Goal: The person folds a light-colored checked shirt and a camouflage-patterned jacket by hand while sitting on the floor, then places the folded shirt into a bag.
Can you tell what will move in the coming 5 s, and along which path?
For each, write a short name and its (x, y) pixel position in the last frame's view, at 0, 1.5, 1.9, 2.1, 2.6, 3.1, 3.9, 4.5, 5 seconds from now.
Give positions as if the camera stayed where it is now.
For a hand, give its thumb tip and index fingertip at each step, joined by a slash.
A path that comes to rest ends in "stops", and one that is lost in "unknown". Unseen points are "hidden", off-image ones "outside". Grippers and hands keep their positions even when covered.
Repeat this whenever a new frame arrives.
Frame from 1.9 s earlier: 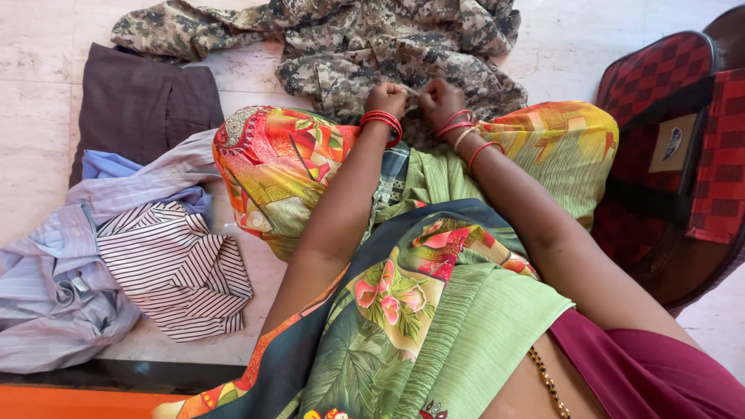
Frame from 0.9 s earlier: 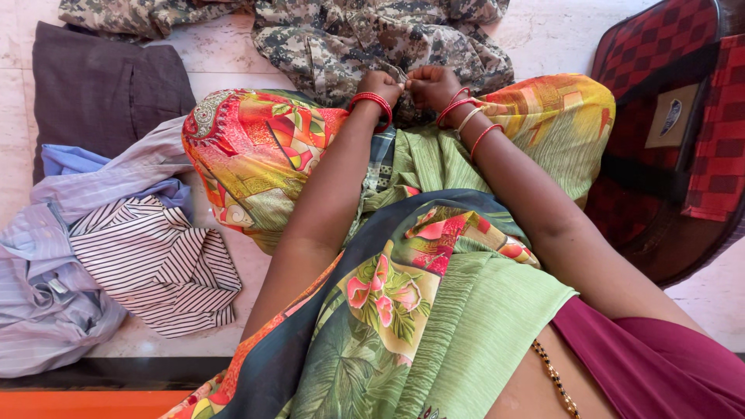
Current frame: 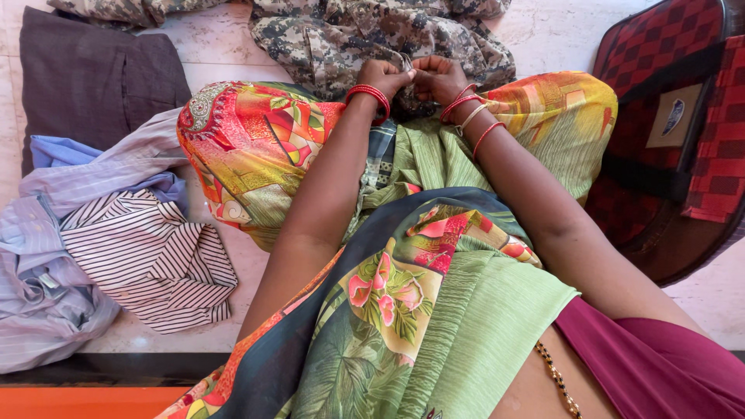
camouflage-patterned jacket: (375, 33) (379, 32) (377, 30) (374, 26) (378, 28) (374, 21) (375, 19) (372, 16) (374, 11)
left hand: (411, 75)/(399, 83) (398, 121)/(389, 107) (404, 114)/(400, 105) (407, 76)/(397, 73) (401, 76)/(391, 81) (621, 279)/(642, 274) (638, 311)/(675, 307) (594, 282)/(643, 279) (487, 200)/(516, 155)
right hand: (413, 70)/(412, 69) (418, 71)/(409, 53) (404, 77)/(405, 74) (413, 65)/(416, 64) (406, 75)/(406, 77) (406, 90)/(406, 81) (404, 90)/(406, 83) (404, 91)/(404, 82) (403, 89)/(403, 77)

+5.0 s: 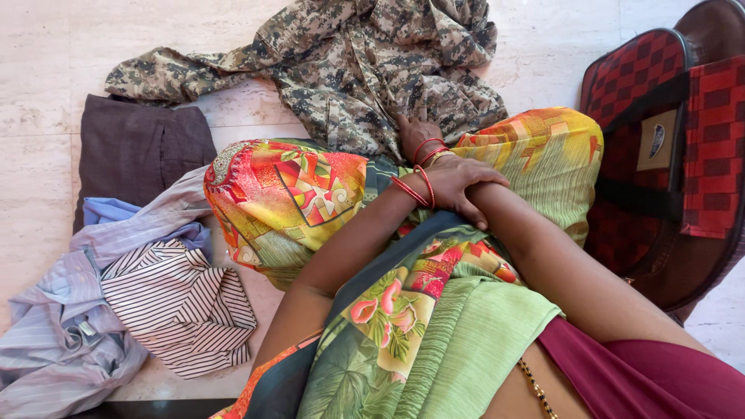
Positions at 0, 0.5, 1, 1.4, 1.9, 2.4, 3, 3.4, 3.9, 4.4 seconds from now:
left hand: (483, 231)/(508, 188) (389, 111)/(385, 117) (396, 126)/(388, 131) (395, 127)/(389, 133) (399, 120)/(391, 133) (396, 125)/(385, 131) (393, 124)/(386, 130) (414, 158)/(405, 154) (406, 136)/(399, 137) (400, 108)/(396, 116)
right hand: (405, 133)/(405, 123) (407, 117)/(410, 118) (400, 125)/(403, 124) (403, 126)/(409, 124) (405, 120)/(405, 125) (398, 132)/(396, 127) (414, 123)/(411, 112) (400, 116)/(402, 102) (403, 117)/(405, 113) (363, 91)/(368, 54)

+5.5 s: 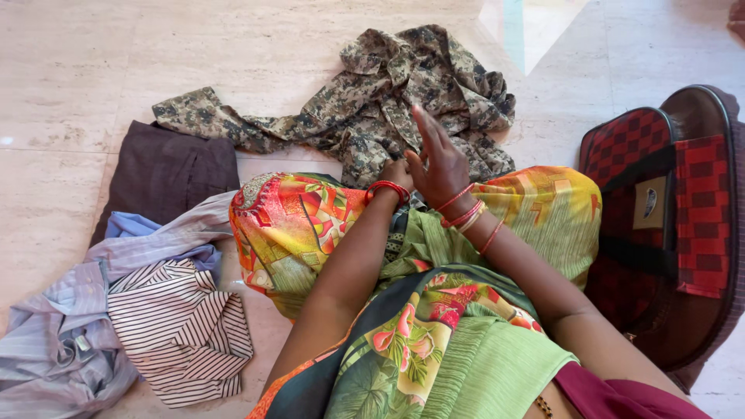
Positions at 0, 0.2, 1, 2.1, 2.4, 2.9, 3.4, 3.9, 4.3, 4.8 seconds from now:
camouflage-patterned jacket: (402, 102) (406, 100) (406, 102) (407, 107) (403, 110) (402, 114) (403, 112) (405, 117) (411, 120) (406, 112)
left hand: (420, 172)/(412, 168) (416, 164)/(407, 165) (414, 173)/(407, 167) (415, 154)/(406, 165) (411, 152)/(401, 164) (412, 154)/(402, 165) (406, 160)/(397, 159) (411, 170)/(403, 173) (416, 192)/(416, 188) (413, 184)/(410, 182)
right hand: (414, 155)/(421, 115) (426, 179)/(469, 167) (421, 168)/(421, 148) (419, 163)/(418, 167) (412, 164)/(415, 162) (418, 160)/(418, 163) (413, 168)/(411, 159) (428, 161)/(426, 151) (421, 165)/(419, 159) (435, 121)/(429, 98)

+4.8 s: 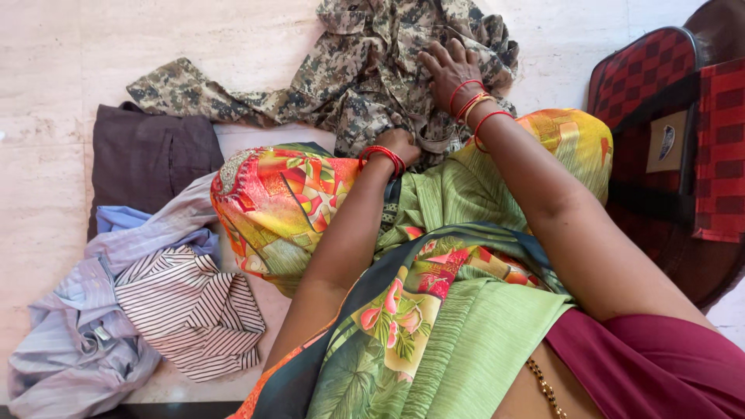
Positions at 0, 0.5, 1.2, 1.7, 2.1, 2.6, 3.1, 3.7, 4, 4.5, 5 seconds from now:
camouflage-patterned jacket: (402, 72) (429, 68) (401, 71) (436, 64) (448, 53) (438, 65) (426, 74) stops
left hand: (415, 151)/(412, 149) (399, 133)/(388, 132) (424, 149)/(414, 136) (407, 124)/(399, 97) (410, 137)/(398, 103) (409, 157)/(396, 121) (407, 165)/(391, 133) (408, 109)/(405, 112) (405, 115)/(404, 120) (407, 116)/(406, 120) (405, 115)/(402, 129)
right hand: (434, 80)/(425, 54) (472, 95)/(512, 74) (391, 28)/outside (429, 130)/(430, 108) (412, 61)/(430, 1) (415, 113)/(420, 102) (420, 126)/(429, 121) (420, 116)/(423, 115) (408, 128)/(407, 126) (409, 125)/(411, 124) (412, 121)/(415, 116)

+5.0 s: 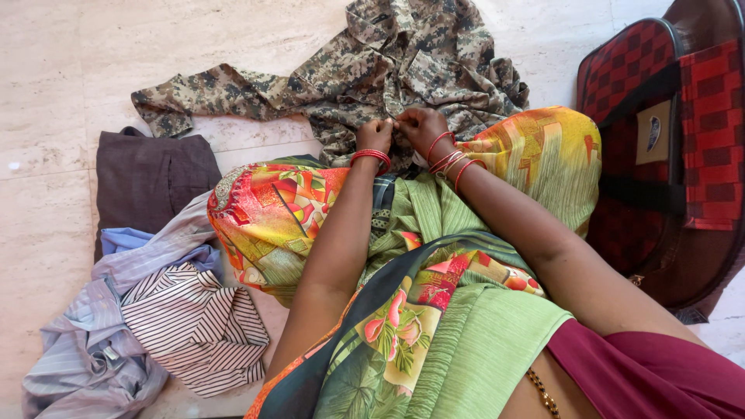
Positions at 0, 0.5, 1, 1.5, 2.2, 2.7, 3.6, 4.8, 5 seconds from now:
left hand: (391, 121)/(389, 135) (396, 127)/(390, 134) (399, 128)/(394, 138) (395, 124)/(387, 138) (401, 112)/(382, 135) (422, 147)/(401, 145) (404, 112)/(395, 120) (401, 113)/(392, 125) (403, 116)/(393, 128)
right hand: (397, 127)/(400, 122) (403, 126)/(408, 126) (400, 130)/(400, 126) (411, 118)/(414, 93) (408, 110)/(409, 101) (403, 112)/(406, 94) (408, 112)/(410, 108) (403, 114)/(409, 112) (403, 115)/(410, 117)

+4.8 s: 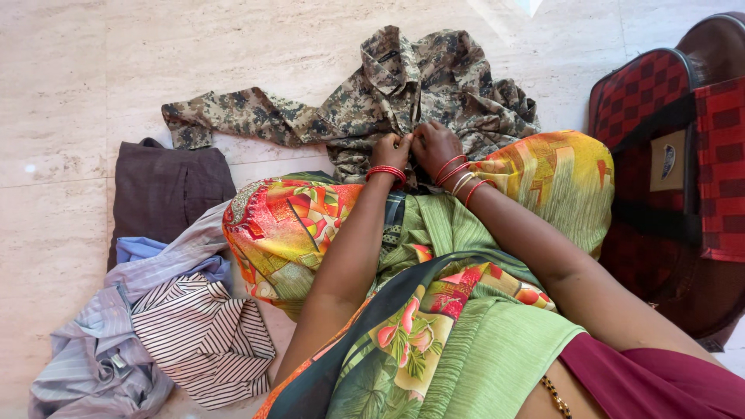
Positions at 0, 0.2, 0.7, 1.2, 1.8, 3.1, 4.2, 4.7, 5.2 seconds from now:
left hand: (411, 135)/(401, 146) (412, 138)/(402, 149) (409, 143)/(402, 150) (409, 142)/(401, 148) (409, 138)/(402, 145) (408, 139)/(401, 146) (399, 137)/(395, 146) (402, 140)/(397, 149) (394, 139)/(393, 137)
right hand: (413, 137)/(418, 135) (412, 137)/(419, 139) (413, 148)/(412, 147) (413, 151)/(412, 139) (431, 130)/(427, 109) (431, 134)/(435, 93) (449, 101)/(432, 81) (391, 122)/(402, 113) (408, 86)/(410, 88)

